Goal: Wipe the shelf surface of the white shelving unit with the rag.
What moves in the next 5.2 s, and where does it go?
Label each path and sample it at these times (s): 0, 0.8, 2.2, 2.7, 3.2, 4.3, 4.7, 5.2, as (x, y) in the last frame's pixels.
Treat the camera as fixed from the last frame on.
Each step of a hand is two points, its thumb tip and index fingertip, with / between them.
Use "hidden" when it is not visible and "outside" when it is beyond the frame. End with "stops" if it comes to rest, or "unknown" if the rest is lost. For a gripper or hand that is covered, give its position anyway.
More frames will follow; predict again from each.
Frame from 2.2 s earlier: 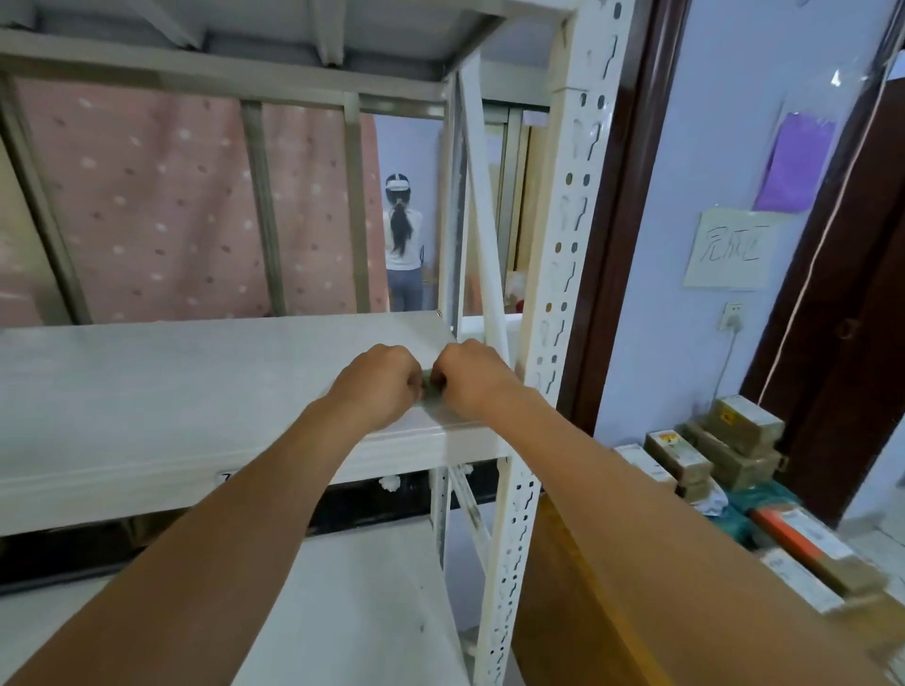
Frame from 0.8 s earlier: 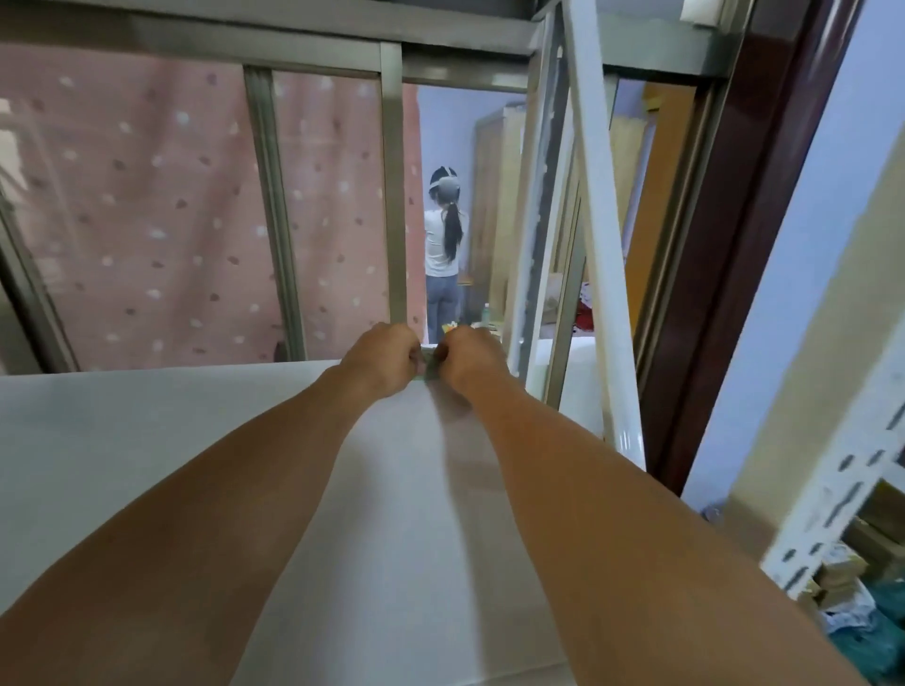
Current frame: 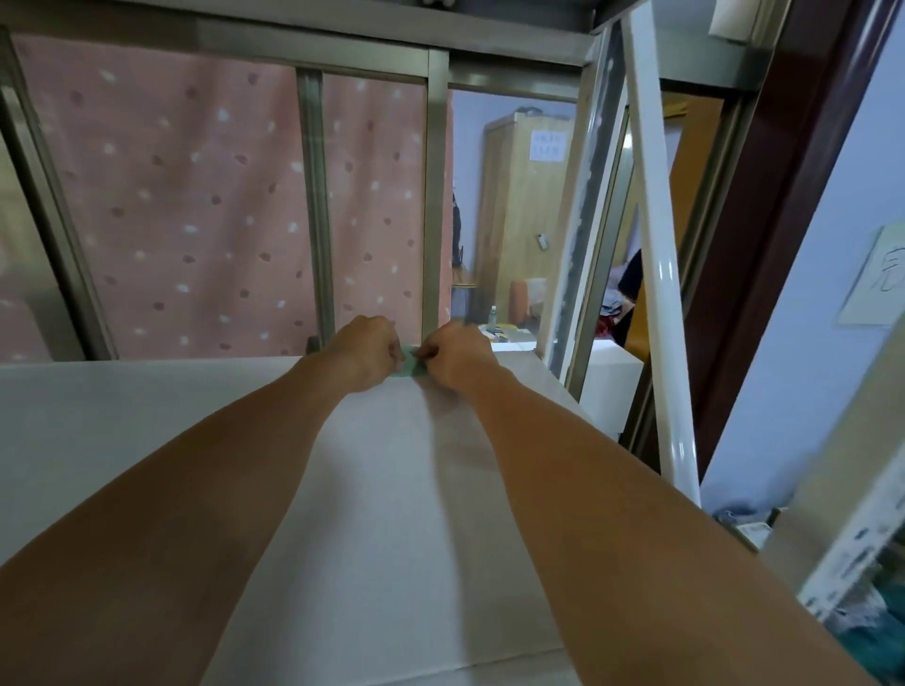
green rag: (409, 362) (401, 479) (180, 586) (177, 515) (219, 409) (145, 383) (57, 451) outside
left hand: (399, 360)/(397, 362) (375, 481)/(377, 495) (132, 597)/(152, 589) (131, 519)/(135, 531) (191, 413)/(185, 428) (114, 383)/(121, 387) outside/(6, 469) outside
right hand: (428, 356)/(418, 350) (427, 469)/(420, 452) (219, 577)/(208, 553) (215, 497)/(200, 485) (241, 401)/(236, 394) (157, 373)/(180, 370) (92, 434)/(115, 426) outside

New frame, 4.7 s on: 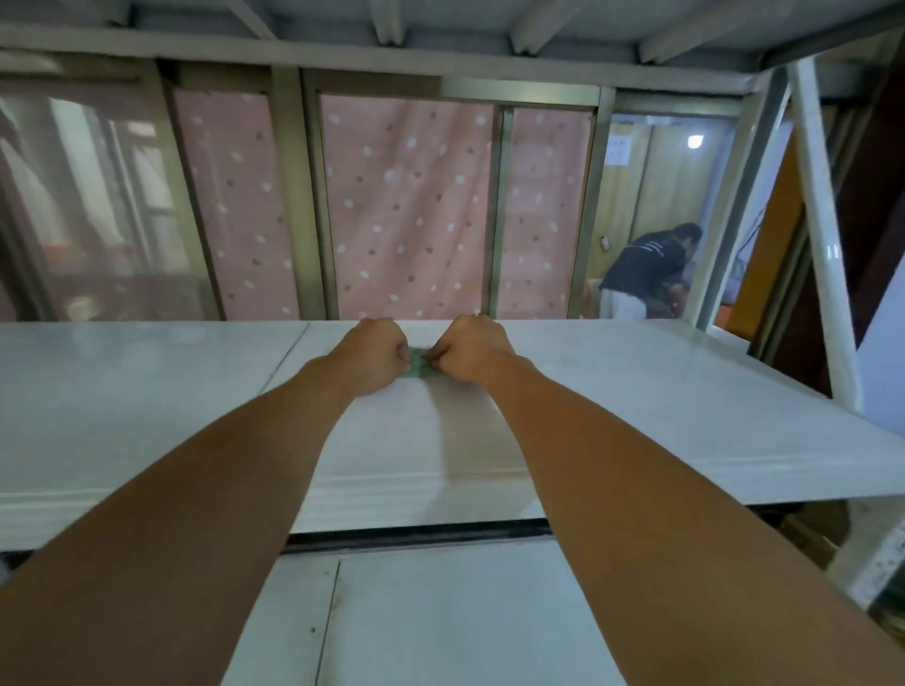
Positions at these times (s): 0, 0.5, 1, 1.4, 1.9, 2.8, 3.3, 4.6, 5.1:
green rag: (419, 364) (364, 431) (308, 459) (301, 405) (318, 344) (298, 319) (268, 323) (47, 463) (98, 404)
left hand: (399, 362)/(400, 371) (338, 433)/(339, 444) (270, 457)/(274, 472) (280, 403)/(275, 409) (302, 339)/(305, 347) (282, 311)/(284, 316) (249, 322)/(258, 323) (0, 457)/(35, 464) (64, 400)/(76, 406)
right hand: (435, 354)/(436, 353) (382, 415)/(382, 415) (329, 440)/(323, 433) (318, 395)/(315, 391) (327, 338)/(333, 331) (307, 310)/(315, 307) (280, 317)/(286, 319) (56, 448)/(69, 441) (108, 398)/(110, 392)

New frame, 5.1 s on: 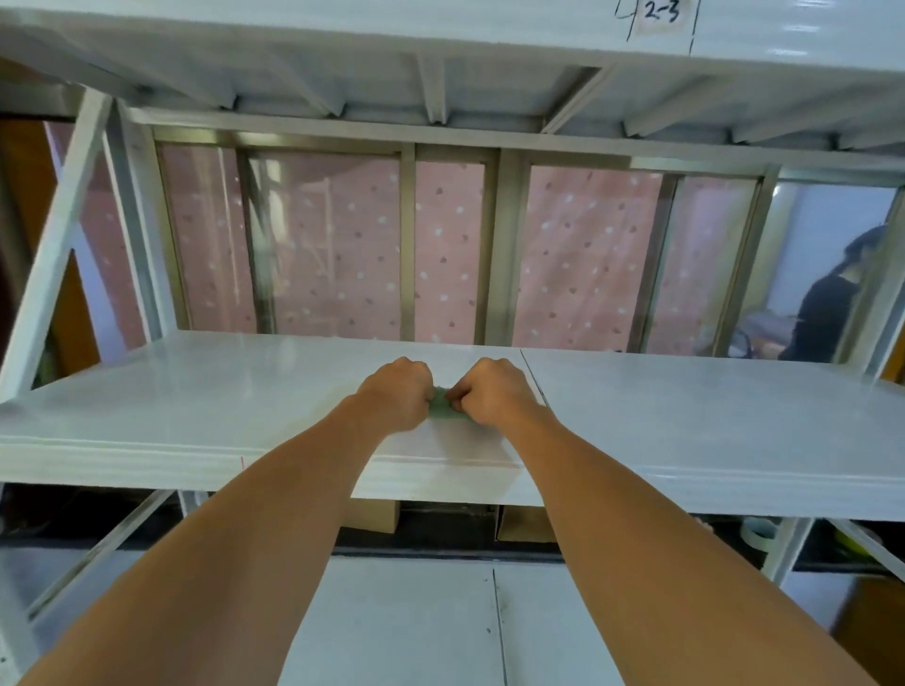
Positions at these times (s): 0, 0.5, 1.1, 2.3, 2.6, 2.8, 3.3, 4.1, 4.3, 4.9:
green rag: (441, 403) (430, 361) (421, 345) (324, 392) (273, 411) (249, 422) (247, 410) (300, 349) (297, 339) (256, 335)
left hand: (421, 398)/(420, 403) (418, 355)/(416, 362) (410, 338)/(408, 345) (297, 395)/(299, 395) (243, 411)/(247, 417) (216, 417)/(225, 425) (223, 403)/(238, 404) (285, 347)/(289, 353) (280, 340)/(281, 348) (241, 332)/(245, 341)
right hand: (454, 399)/(447, 395) (434, 361)/(437, 355) (428, 340)/(432, 341) (341, 393)/(343, 392) (287, 411)/(295, 411) (257, 417)/(270, 418) (259, 405)/(270, 402) (305, 344)/(314, 343) (304, 337)/(312, 339) (263, 329)/(274, 331)

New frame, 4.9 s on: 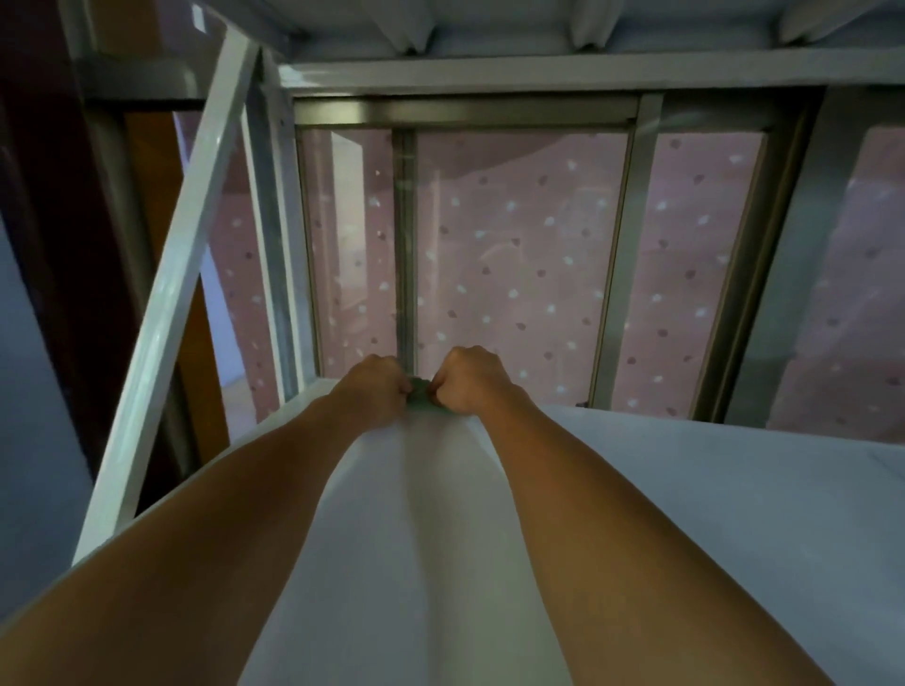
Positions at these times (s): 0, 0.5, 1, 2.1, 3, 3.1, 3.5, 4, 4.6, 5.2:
green rag: (420, 395) (400, 414) (301, 505) outside (239, 445) (255, 439) (294, 399) (313, 381) (349, 429) (291, 634)
left hand: (401, 391)/(404, 401) (373, 410)/(383, 416) (257, 513)/(262, 527) outside/(33, 626) (148, 520)/(201, 477) (143, 514)/(183, 493) (187, 498)/(186, 508) (188, 497)/(194, 506) (168, 514)/(175, 522) outside
right hand: (434, 389)/(444, 389) (412, 413)/(420, 406) (331, 502)/(341, 493) (70, 650)/outside (270, 460)/(254, 452) (281, 442)/(269, 433) (313, 396)/(310, 393) (333, 378)/(327, 375) (380, 430)/(371, 428) outside/(342, 615)

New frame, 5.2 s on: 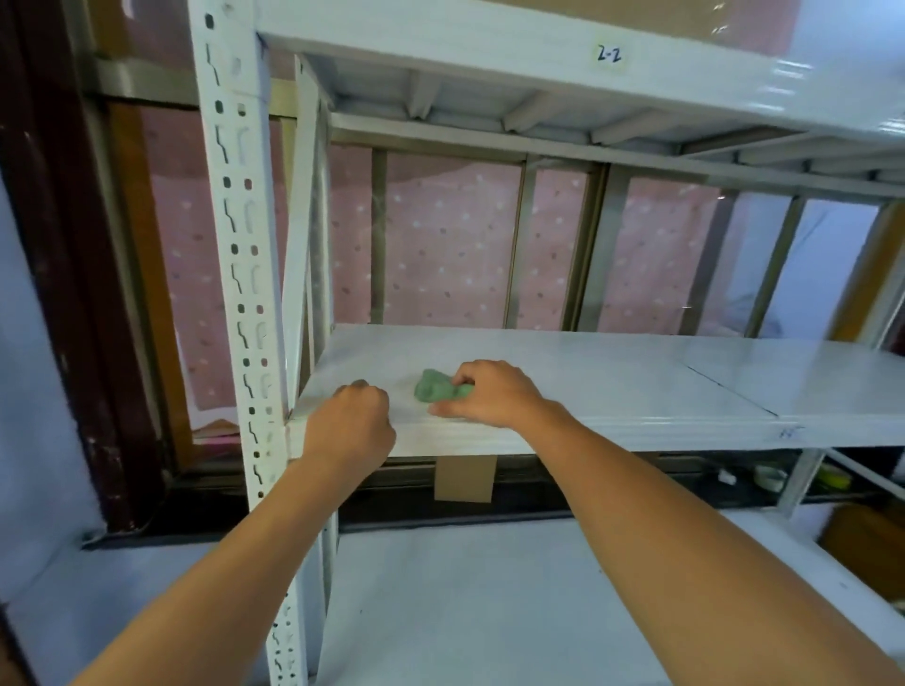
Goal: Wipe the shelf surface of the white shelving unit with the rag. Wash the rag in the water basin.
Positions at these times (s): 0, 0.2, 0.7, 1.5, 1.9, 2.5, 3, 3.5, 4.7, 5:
green rag: (443, 386) (448, 403) (541, 390) (829, 331) outside outside outside outside outside outside
left hand: (376, 412)/(380, 413) (429, 426)/(426, 393) (546, 383)/(541, 375) (833, 322)/(825, 314) outside outside outside outside outside outside
right hand: (430, 408)/(452, 387) (444, 432)/(458, 398) (545, 379)/(533, 366) (865, 327)/(845, 317) outside outside outside outside outside outside

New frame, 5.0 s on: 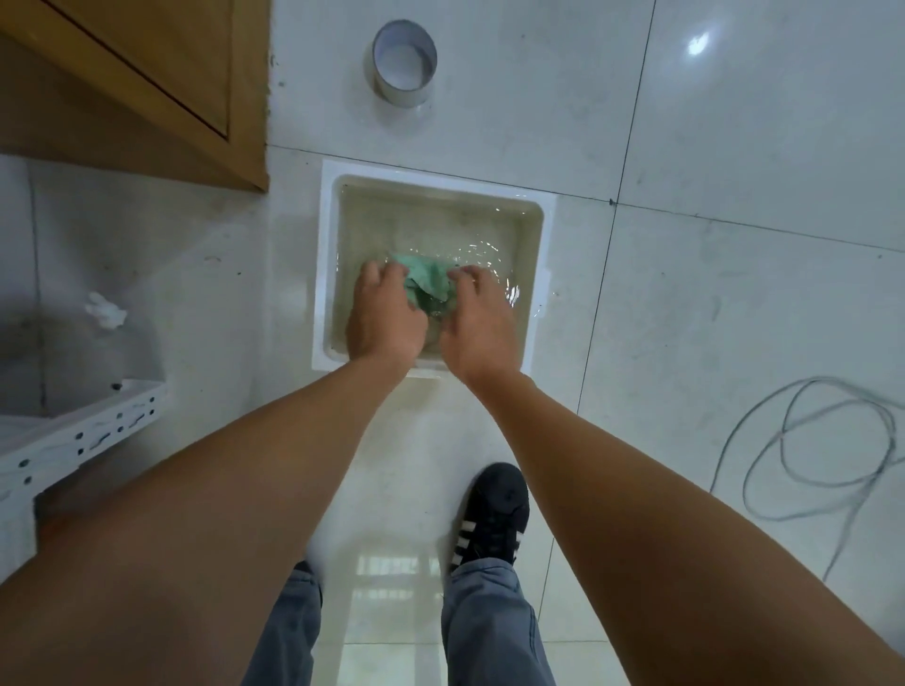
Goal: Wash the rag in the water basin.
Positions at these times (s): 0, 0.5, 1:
left hand: (401, 305)/(405, 273) (408, 335)/(413, 284) (417, 311)/(404, 279)
right hand: (454, 314)/(451, 277) (441, 332)/(443, 291) (450, 321)/(458, 286)

